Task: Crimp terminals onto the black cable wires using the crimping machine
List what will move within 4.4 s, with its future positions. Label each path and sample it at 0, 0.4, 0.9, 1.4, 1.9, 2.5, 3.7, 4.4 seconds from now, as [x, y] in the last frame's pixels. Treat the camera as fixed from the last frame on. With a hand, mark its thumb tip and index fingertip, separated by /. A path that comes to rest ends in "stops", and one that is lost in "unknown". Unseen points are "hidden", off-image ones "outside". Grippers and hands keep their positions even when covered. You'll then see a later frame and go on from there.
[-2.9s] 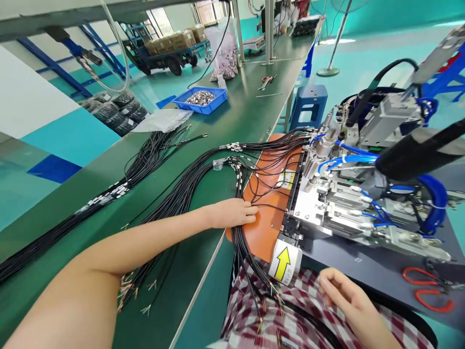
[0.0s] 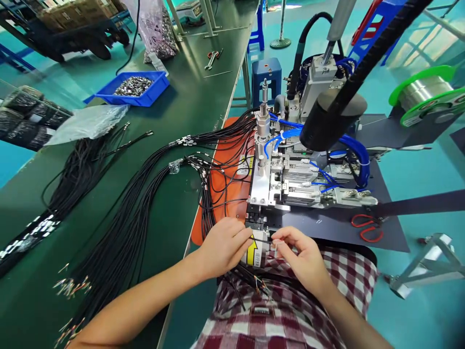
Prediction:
black cable with stripped wires: [257, 239] [269, 236] [263, 227] [262, 229] [260, 227] [261, 229] stops
left hand: [252, 242]/[255, 236] [268, 239]/[276, 240] [263, 229]/[269, 231] [269, 230]/[266, 232] [266, 224]/[264, 228] [264, 228]/[263, 231] stops
right hand: [275, 240]/[273, 240] [280, 240]/[277, 239] [270, 228]/[270, 229] [265, 232]/[267, 237] [263, 232]/[265, 239] [269, 227]/[269, 230] [267, 231]/[267, 234] [267, 233]/[267, 236]

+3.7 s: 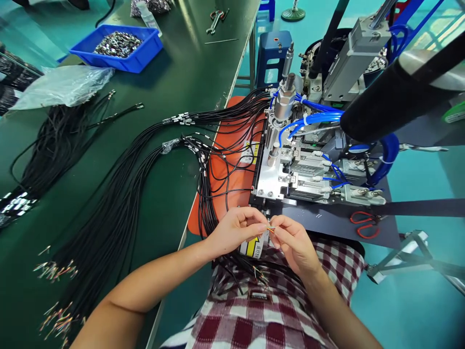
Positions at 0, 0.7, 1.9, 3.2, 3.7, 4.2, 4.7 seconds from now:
left hand: [272, 227]/[269, 229] [270, 226]/[267, 229] [271, 226]/[267, 228] [269, 223]/[266, 227] [270, 220]/[263, 224] stops
right hand: [274, 227]/[272, 230] [273, 229]/[272, 232] [272, 229]/[272, 230] [270, 222]/[270, 228] stops

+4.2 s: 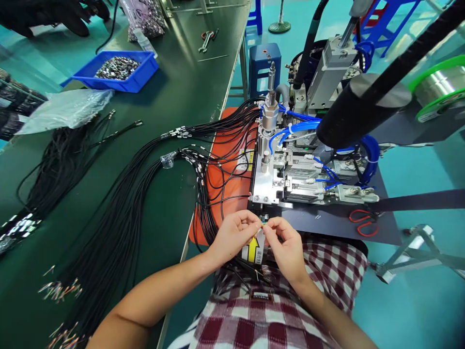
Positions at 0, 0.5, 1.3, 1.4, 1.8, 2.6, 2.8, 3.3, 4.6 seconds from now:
left hand: [266, 222]/[260, 227] [267, 223]/[261, 229] [266, 231]/[265, 232] [266, 230]/[263, 232] [266, 229]/[263, 233] [255, 223]/[264, 219] [252, 221]/[264, 216] stops
right hand: [265, 227]/[265, 231] [267, 226]/[265, 228] [268, 228]/[269, 234] [267, 228]/[268, 234] [268, 225]/[268, 235] [273, 216]/[273, 226] [270, 214]/[271, 223] [271, 215]/[270, 222] [272, 219]/[270, 222]

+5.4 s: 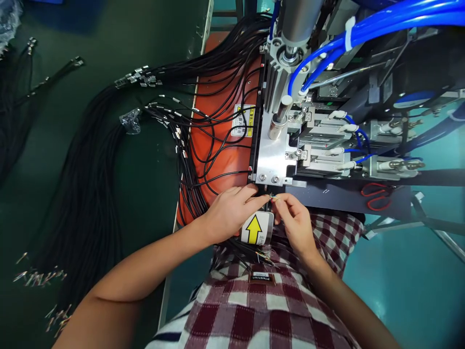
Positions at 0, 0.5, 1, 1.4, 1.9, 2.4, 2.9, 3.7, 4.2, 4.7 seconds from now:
left hand: [259, 206]/[267, 195] [258, 204]/[261, 197] [258, 202]/[260, 198] [258, 203]/[261, 197] [258, 203]/[262, 197] [258, 203]/[262, 197] [258, 203]/[262, 198] [258, 203]/[262, 197] [258, 209]/[264, 197] [250, 217]/[262, 198]

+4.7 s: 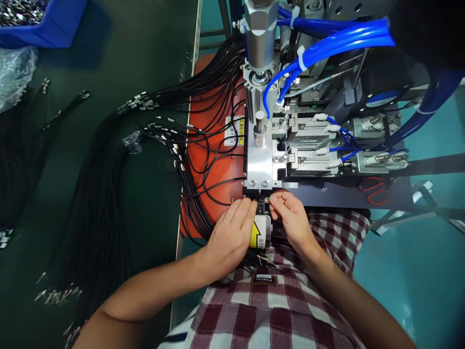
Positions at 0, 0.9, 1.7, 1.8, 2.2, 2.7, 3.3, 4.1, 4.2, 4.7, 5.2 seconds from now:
black cable with stripped wires: [260, 202] [263, 201] [263, 202] [263, 202] [264, 202] [263, 201] [248, 202] [264, 201] [262, 199] [236, 201] [236, 201]
left hand: [247, 222]/[257, 202] [252, 217]/[263, 202] [254, 216]/[263, 201] [254, 217]/[263, 201] [254, 217]/[263, 200] [255, 216]/[262, 200] [233, 218]/[242, 201] [254, 212]/[263, 201] [254, 212]/[263, 200] [230, 222]/[231, 199] [234, 218]/[231, 193]
right hand: [270, 195]/[271, 200] [273, 194]/[271, 205] [275, 202]/[269, 197] [276, 203]/[268, 198] [277, 199]/[273, 203] [272, 196]/[272, 203] [272, 196]/[271, 202] [272, 195]/[271, 203] [272, 195]/[271, 203] [271, 195]/[272, 203] [287, 194]/[277, 199]

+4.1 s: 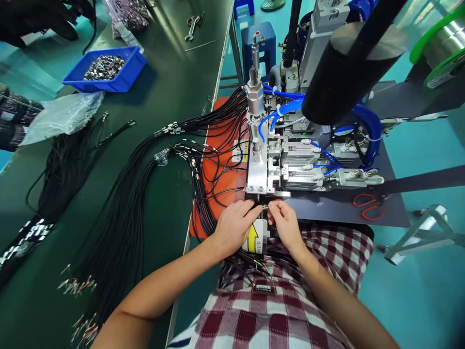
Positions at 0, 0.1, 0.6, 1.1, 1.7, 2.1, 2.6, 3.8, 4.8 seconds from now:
black cable with stripped wires: [262, 207] [261, 205] [238, 206] [238, 206] hidden hidden hidden hidden hidden
black cable with stripped wires: hidden hidden hidden hidden hidden hidden [219, 239] [268, 223] [266, 226]
left hand: [253, 216]/[261, 207] [253, 216]/[261, 206] [232, 224]/[234, 204] [235, 220]/[235, 199] [231, 190]/[239, 177] [221, 239]/[229, 235] [221, 238]/[225, 238] [270, 228]/[274, 213] [273, 227]/[272, 225]
right hand: [268, 202]/[269, 209] [268, 201]/[269, 209] [268, 201]/[269, 210] [281, 201]/[273, 207] [295, 216]/[290, 220] [299, 226]/[297, 231] [288, 231]/[287, 235] [280, 225]/[279, 226] [272, 229]/[274, 237]

